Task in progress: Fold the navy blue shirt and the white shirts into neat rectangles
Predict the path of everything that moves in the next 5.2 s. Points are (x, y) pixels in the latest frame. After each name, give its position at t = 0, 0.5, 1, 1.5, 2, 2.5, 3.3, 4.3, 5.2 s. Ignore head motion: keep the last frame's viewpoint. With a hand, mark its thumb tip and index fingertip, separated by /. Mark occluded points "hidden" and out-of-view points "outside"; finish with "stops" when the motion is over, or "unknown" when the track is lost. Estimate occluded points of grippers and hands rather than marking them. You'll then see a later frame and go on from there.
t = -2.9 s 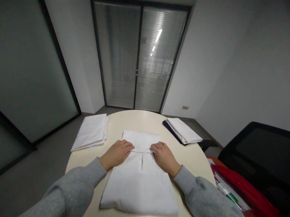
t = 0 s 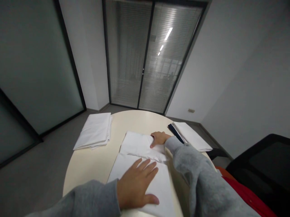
white shirt: (144, 169) (137, 175) (140, 184) (140, 190) (140, 198) (142, 191) (137, 168) (141, 167) (140, 163)
right hand: (151, 147)/(150, 139) (149, 185)/(147, 183) (151, 205)/(148, 199) (142, 188)/(140, 166) (147, 185)/(143, 164) (178, 201)/(166, 185) (153, 181)/(153, 162) (164, 209)/(152, 195) (160, 115)/(158, 115)

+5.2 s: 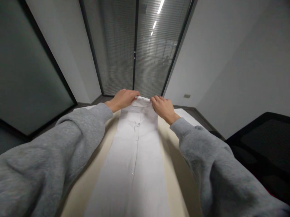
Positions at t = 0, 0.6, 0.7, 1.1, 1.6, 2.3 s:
white shirt: (135, 157) (131, 187) (130, 189) (130, 193) (126, 196) (133, 189)
left hand: (136, 99)/(139, 98) outside outside unknown
right hand: (154, 103)/(152, 103) outside outside outside (147, 203)/(143, 182) (151, 152)/(154, 139)

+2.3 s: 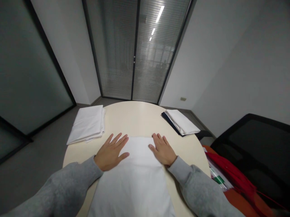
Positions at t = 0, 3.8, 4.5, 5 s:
right hand: (150, 146)/(153, 136) (140, 141)/(137, 136) (148, 162)/(147, 161) (151, 188)/(148, 186)

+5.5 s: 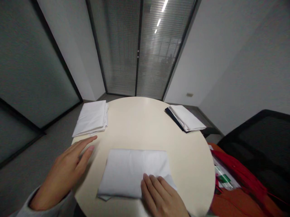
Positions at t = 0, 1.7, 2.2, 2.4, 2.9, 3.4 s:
white shirt: (136, 172) (199, 110) (189, 114) (186, 114) (190, 114) (190, 114)
right hand: (148, 196)/(141, 183) (200, 100)/(197, 100) (187, 110)/(189, 110) (186, 108)/(188, 104) (157, 118)/(157, 113) (138, 138)/(135, 134)

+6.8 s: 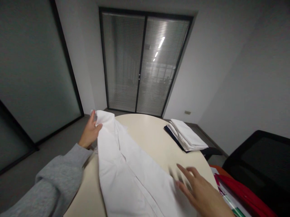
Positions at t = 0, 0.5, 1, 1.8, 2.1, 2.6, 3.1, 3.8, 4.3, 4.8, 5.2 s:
white long-sleeved shirt: (129, 178) (128, 162) (147, 162) (141, 164) (141, 164) (140, 165) (135, 163) (138, 169) (136, 178) (138, 177) (140, 175)
left hand: (105, 126)/(95, 112) (116, 120)/(120, 117) (112, 134)/(112, 129) (143, 144)/(144, 137) (145, 142)/(142, 140) (144, 141)/(141, 140) (116, 129)/(118, 126) outside/(126, 207) outside/(102, 213) (89, 199)/(92, 191) (148, 188)/(151, 165)
right hand: (178, 181)/(177, 165) (131, 124)/(129, 119) (151, 125)/(157, 118) (142, 143)/(144, 136) (144, 142)/(144, 139) (148, 141)/(147, 138) (156, 138)/(154, 133) (148, 202)/(141, 177) outside unknown

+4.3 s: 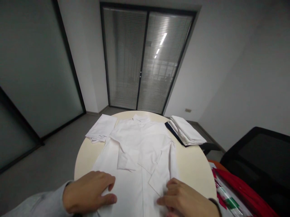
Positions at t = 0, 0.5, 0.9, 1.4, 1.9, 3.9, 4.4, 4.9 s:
left hand: (113, 200)/(109, 195) (98, 183)/(99, 177) (150, 176)/(153, 156) (139, 138)/(138, 139) (84, 125)/(83, 125) (105, 128)/(105, 130) unknown

